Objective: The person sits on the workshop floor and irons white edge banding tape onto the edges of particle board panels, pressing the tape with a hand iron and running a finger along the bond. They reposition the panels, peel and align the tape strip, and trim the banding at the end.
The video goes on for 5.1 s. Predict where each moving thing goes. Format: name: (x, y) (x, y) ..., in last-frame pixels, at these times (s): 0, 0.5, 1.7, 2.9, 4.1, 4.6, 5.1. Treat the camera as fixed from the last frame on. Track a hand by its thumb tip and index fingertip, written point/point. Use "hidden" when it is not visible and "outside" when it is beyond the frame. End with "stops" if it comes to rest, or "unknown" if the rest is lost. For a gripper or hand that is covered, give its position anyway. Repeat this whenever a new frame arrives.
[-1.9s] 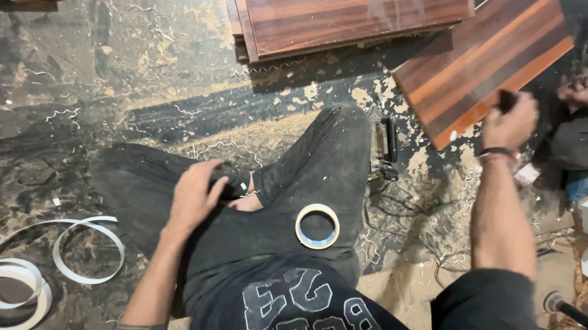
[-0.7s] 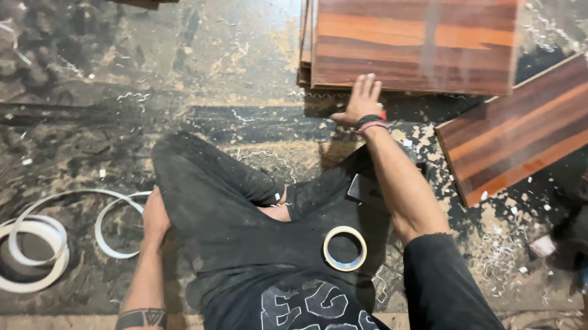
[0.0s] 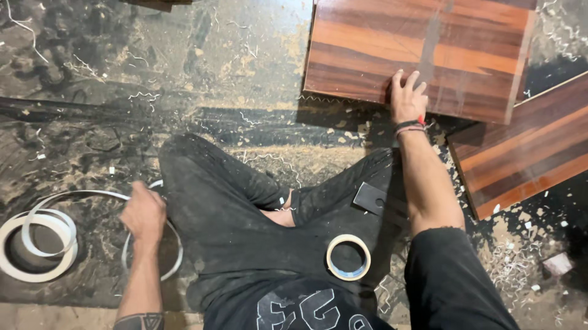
wood-grain particle board panel: (418, 53) (405, 114) (332, 81) (351, 138) (358, 141) (398, 104) (401, 160)
white edge banding strip: (129, 202) (157, 149) (181, 172) (146, 166) (147, 154) (197, 147) (208, 177)
left hand: (151, 184)/(142, 184) (155, 153)/(156, 142) (240, 118)/(208, 85) (186, 127)/(164, 101) (174, 127)/(158, 105) (243, 123)/(231, 104) (248, 160)/(249, 154)
right hand: (397, 81)/(398, 52) (404, 121)/(401, 103) (445, 98)/(469, 63) (481, 147)/(478, 134) (476, 146)/(476, 126) (585, 135)/outside (269, 131)/(252, 116)

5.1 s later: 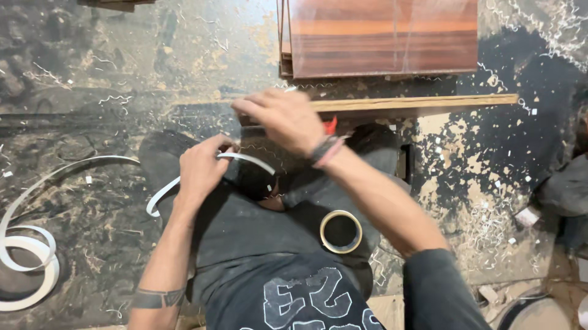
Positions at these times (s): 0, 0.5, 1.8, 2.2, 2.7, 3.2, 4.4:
wood-grain particle board panel: (377, 110) (368, 106) (294, 122) (286, 116) (284, 118) (282, 113) (276, 121)
white edge banding strip: (193, 170) (188, 203) (188, 193) stops
masking tape roll: (341, 232) (341, 232) (341, 232) (339, 229) (349, 194) (374, 133) (364, 142)
left hand: (232, 149)/(232, 144) (251, 197)/(248, 175) (283, 141)/(286, 113) (315, 127)/(314, 104) (346, 124)/(352, 108) (371, 128)/(372, 117) (374, 101)/(370, 96)
right hand: (250, 113)/(231, 98) (356, 110)/(357, 90) (363, 121)/(372, 107) (334, 238)/(338, 225) (361, 203)/(353, 197) (365, 146)/(369, 130) (369, 121)/(359, 134)

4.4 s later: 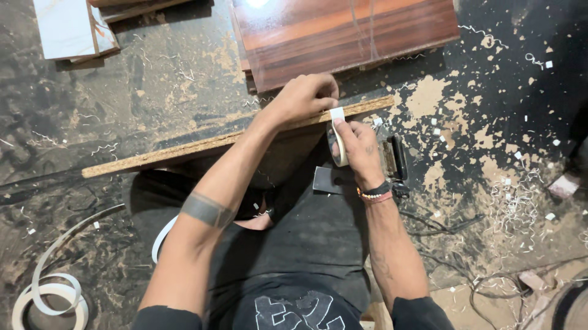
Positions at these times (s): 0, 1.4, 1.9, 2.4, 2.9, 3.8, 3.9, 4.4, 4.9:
white edge banding strip: (164, 234) (164, 234) (164, 234) (164, 232) (169, 200) (229, 143) (234, 141) (225, 143) (234, 141)
masking tape roll: (338, 144) (292, 174) (324, 243) stops
left hand: (336, 101)/(333, 96) (342, 118)/(333, 100) (285, 142)/(280, 122) (228, 216)/(221, 209) (274, 147)/(266, 141) (120, 170)/(119, 155) (120, 170)/(119, 154) (346, 123)/(352, 109) (353, 115)/(355, 110)
right hand: (338, 121)/(332, 137) (281, 162)/(280, 170) (326, 265)/(326, 242) (352, 120)/(361, 85) (298, 166)/(293, 123) (387, 107)/(387, 93) (387, 107)/(386, 93) (384, 107)/(382, 91) (382, 132)/(388, 138)

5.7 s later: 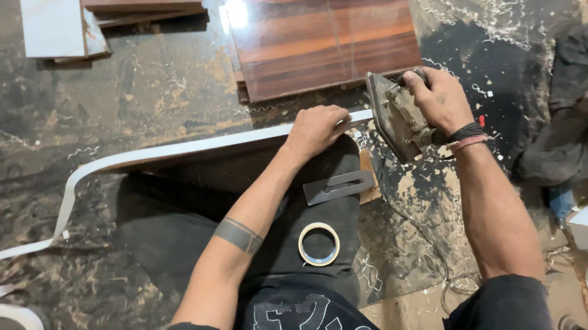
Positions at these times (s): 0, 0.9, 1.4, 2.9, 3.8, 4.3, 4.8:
wood-grain particle board panel: (234, 149) (219, 152) (223, 151) (230, 148) (233, 154) (234, 151) (229, 150)
white edge banding strip: (230, 139) (205, 141) (208, 141) (219, 138) (126, 145) (199, 134) (185, 139)
electric hand iron: (401, 115) (355, 111) (371, 109) (325, 116) (150, 147) (132, 150) (124, 151)
left hand: (351, 124)/(347, 119) (286, 132)/(282, 130) (285, 133)/(283, 130) (209, 147)/(205, 141) (116, 153)/(111, 147) (111, 140)/(115, 142) (117, 137)/(123, 138)
right hand: (409, 75)/(413, 90) (346, 76)/(360, 74) (367, 72)/(386, 76) (323, 89)/(332, 89) (114, 112)/(141, 114) (98, 109)/(123, 112) (95, 107)/(121, 112)

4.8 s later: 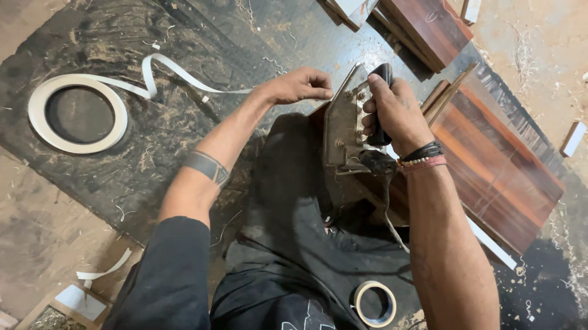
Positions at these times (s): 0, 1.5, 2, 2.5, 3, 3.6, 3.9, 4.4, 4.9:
wood-grain particle board panel: (395, 183) (399, 187) (420, 198) (401, 186) (388, 181) (413, 194) (418, 197) (376, 173) (365, 167)
white edge banding strip: (391, 152) (404, 173) (426, 190) (383, 155) (393, 174) (439, 202) (425, 188) (381, 167) (370, 164)
electric hand iron: (356, 119) (467, 212) (346, 116) (430, 188) (519, 266) (365, 137) (347, 121) (514, 256) outside
left hand: (341, 97)/(335, 98) (321, 105)/(326, 95) (308, 70)/(327, 77) (323, 95)/(327, 79) (310, 94)/(315, 94) (314, 74)/(335, 89) (318, 73)/(338, 89) (307, 83)/(311, 87) (292, 77)/(295, 86)
right hand: (373, 77)/(374, 93) (481, 189)/(475, 197) (349, 72)/(358, 85) (433, 160)/(434, 155) (533, 249)/(527, 255) (363, 91)/(372, 103) (343, 73)/(356, 85) (515, 234)/(506, 232) outside

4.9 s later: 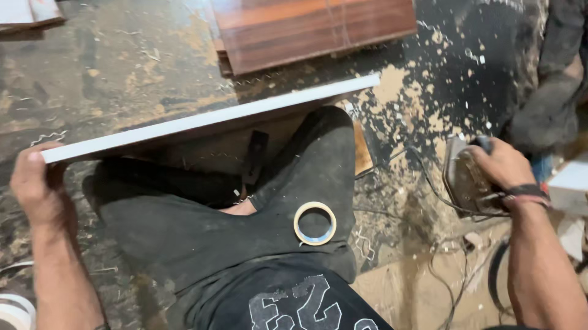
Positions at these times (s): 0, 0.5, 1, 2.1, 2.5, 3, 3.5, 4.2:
wood-grain particle board panel: (216, 124) (214, 122) (223, 127) (261, 110) (263, 115) (264, 117) (254, 116) (225, 124)
white edge banding strip: (216, 117) (214, 115) (223, 121) (254, 101) (257, 108) (258, 108) (251, 110) (224, 119)
electric hand iron: (470, 176) (381, 154) (366, 146) stops
left hand: (34, 153)/(54, 152) (24, 153)/(50, 152) (33, 160)/(60, 152) (198, 96)/(185, 59) (155, 100)/(141, 112) (243, 81)/(215, 62) (182, 137)/(168, 101) (156, 146)/(131, 125)
right hand: (467, 147)/(480, 146) (378, 129)/(382, 125) (423, 34)/(403, 37) (306, 62)/(299, 60) (321, 60)/(316, 64) (316, 62)/(312, 68) (320, 64)/(316, 63) (289, 85)/(281, 55)

